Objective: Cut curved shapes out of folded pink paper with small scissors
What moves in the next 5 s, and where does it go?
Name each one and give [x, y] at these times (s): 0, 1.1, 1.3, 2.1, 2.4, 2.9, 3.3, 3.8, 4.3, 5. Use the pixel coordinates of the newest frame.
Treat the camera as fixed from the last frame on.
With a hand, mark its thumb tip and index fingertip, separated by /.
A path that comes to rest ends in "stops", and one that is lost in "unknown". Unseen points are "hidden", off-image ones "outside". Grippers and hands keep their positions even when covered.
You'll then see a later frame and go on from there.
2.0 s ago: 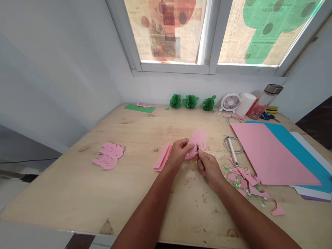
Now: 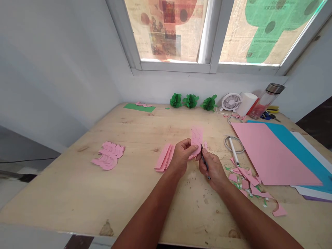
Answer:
small dark scissors: [203, 158] [203, 157] [203, 157] [203, 158] [204, 155] [206, 155] [209, 152] [206, 155] stops
right hand: [204, 149]/[198, 160] [203, 150]/[198, 160] [203, 150]/[198, 160] [203, 149]/[199, 160] [205, 148]/[199, 158] [207, 149]/[200, 158] [200, 153]/[202, 157] [207, 151]/[206, 166] stops

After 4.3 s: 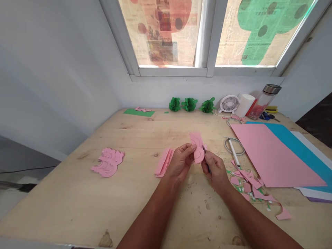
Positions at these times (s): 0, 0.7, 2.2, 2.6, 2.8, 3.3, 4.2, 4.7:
folded pink paper piece with curved outline: [198, 147] [197, 147] [201, 150] [202, 150] [202, 149] [203, 149] [202, 149] [205, 151]
left hand: [197, 147]/[195, 151] [196, 146]/[194, 151] [202, 149]/[198, 156] [202, 150]/[199, 158] [203, 150]/[200, 158] [204, 150]/[201, 157] [203, 150]/[198, 156] [205, 152]/[200, 156]
right hand: [206, 154]/[206, 169] [206, 155]/[205, 169] [207, 152]/[206, 165] [208, 151]/[206, 166] [207, 152]/[205, 166] [208, 151]/[206, 167] [207, 151]/[205, 166] [211, 149]/[209, 168]

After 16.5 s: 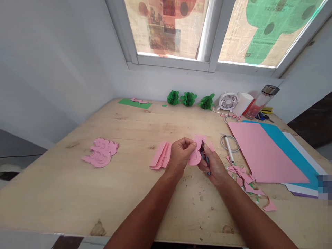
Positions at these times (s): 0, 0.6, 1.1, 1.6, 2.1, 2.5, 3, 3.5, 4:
left hand: [198, 144]/[195, 147] [199, 145]/[196, 148] [192, 140]/[191, 144] [197, 144]/[195, 147] stops

